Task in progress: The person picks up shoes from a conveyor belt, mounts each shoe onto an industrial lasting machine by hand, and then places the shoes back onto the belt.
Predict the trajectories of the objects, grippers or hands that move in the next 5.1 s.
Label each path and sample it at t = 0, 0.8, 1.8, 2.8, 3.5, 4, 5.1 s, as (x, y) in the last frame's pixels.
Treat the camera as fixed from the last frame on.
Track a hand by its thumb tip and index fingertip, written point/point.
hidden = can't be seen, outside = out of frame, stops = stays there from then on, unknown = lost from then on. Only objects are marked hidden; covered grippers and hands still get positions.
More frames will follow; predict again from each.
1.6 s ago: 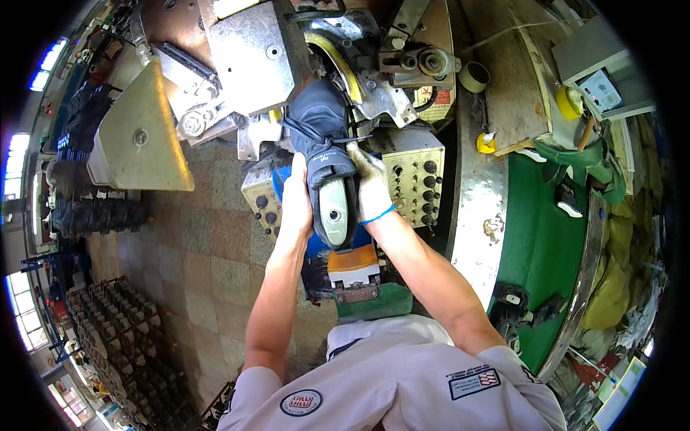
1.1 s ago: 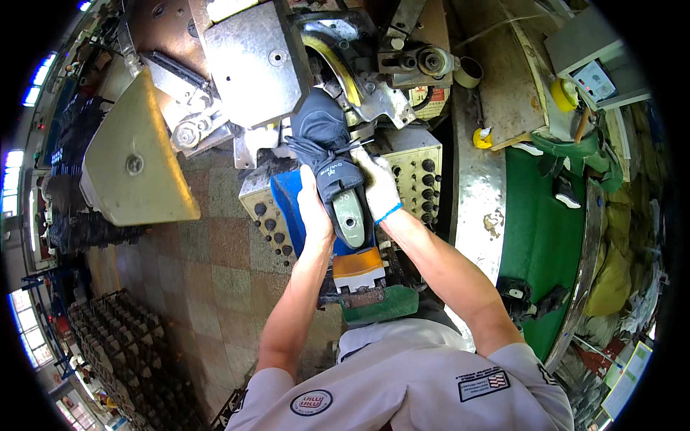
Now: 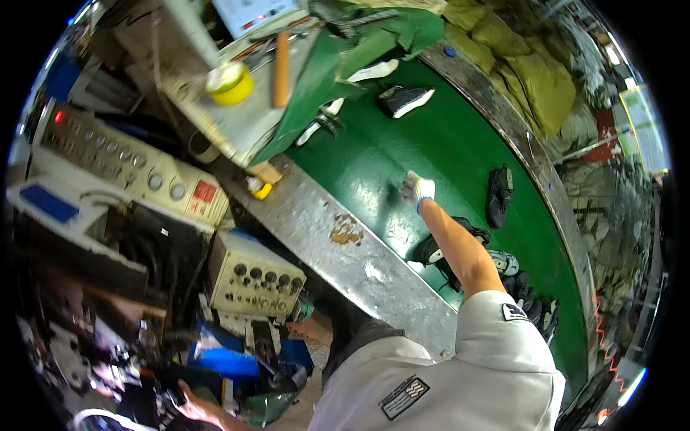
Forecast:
black shoe on a last: (267, 408) (267, 408) (267, 408) (267, 408) (267, 408) (302, 371) (311, 351)
black shoe on a last: (404, 100) (398, 127) (206, 389) (171, 385) (179, 374) (183, 379) (183, 379)
left hand: (182, 389)/(178, 392) (180, 388)/(177, 391) (178, 375)/(183, 373) (169, 381)/(176, 367) (185, 370)/(188, 359) (291, 357)/(288, 349) (267, 358)/(276, 345)
right hand: (404, 169)/(400, 175) (398, 129)/(391, 126) (212, 364)/(207, 355) (172, 360)/(174, 356) (181, 348)/(185, 353) (273, 314)/(266, 306) (314, 335)/(294, 339)

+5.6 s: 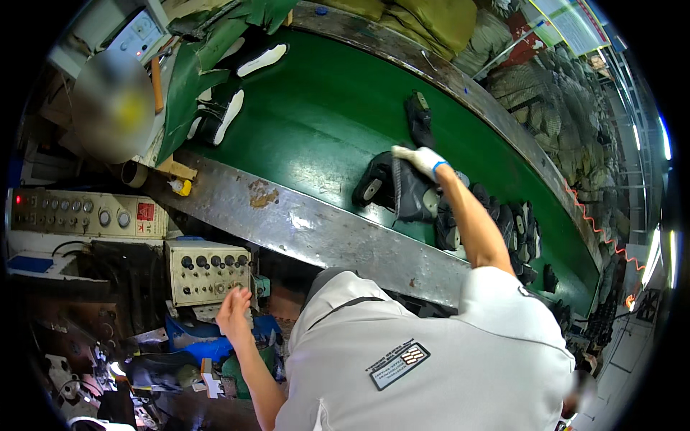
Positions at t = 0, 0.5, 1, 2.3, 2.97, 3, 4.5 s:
black shoe on a last: (412, 189) (461, 146) (461, 146) (461, 146) (461, 146) (461, 146) hidden
black shoe on a last: (162, 371) (207, 349) (239, 332) (377, 210) (395, 181) (395, 181) hidden
black shoe on a last: (221, 116) (221, 116) (221, 116) (221, 116) (221, 116) (221, 116) (202, 332)
left hand: (236, 292)/(237, 287) (206, 362)/(203, 357) (254, 338)/(252, 338) (195, 350)/(191, 348) (213, 354)/(212, 358) (212, 353)/(212, 356) (168, 359)/(170, 356)
right hand: (399, 152)/(408, 167) (323, 239)/(327, 227) (319, 236)/(322, 227) (398, 198)/(381, 198) (294, 181)/(299, 187) (287, 171)/(294, 177) (177, 338)/(175, 334)

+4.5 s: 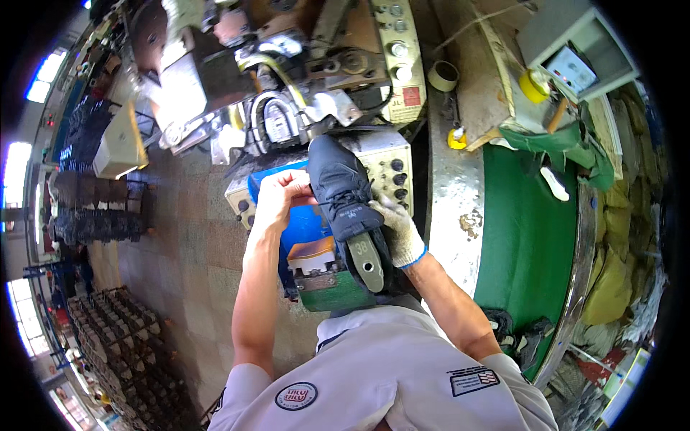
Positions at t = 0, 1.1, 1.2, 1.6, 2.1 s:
black shoe on a last: (347, 210) (289, 160) (290, 159) (295, 164) (293, 159)
left hand: (307, 176)/(311, 178) (258, 161)/(287, 161) (260, 161)/(289, 162) (265, 165)/(292, 166) (257, 175)/(277, 177)
right hand: (374, 202)/(361, 189) (303, 153)/(301, 146) (307, 153)/(302, 146) (313, 154)/(306, 151) (375, 166)/(360, 164)

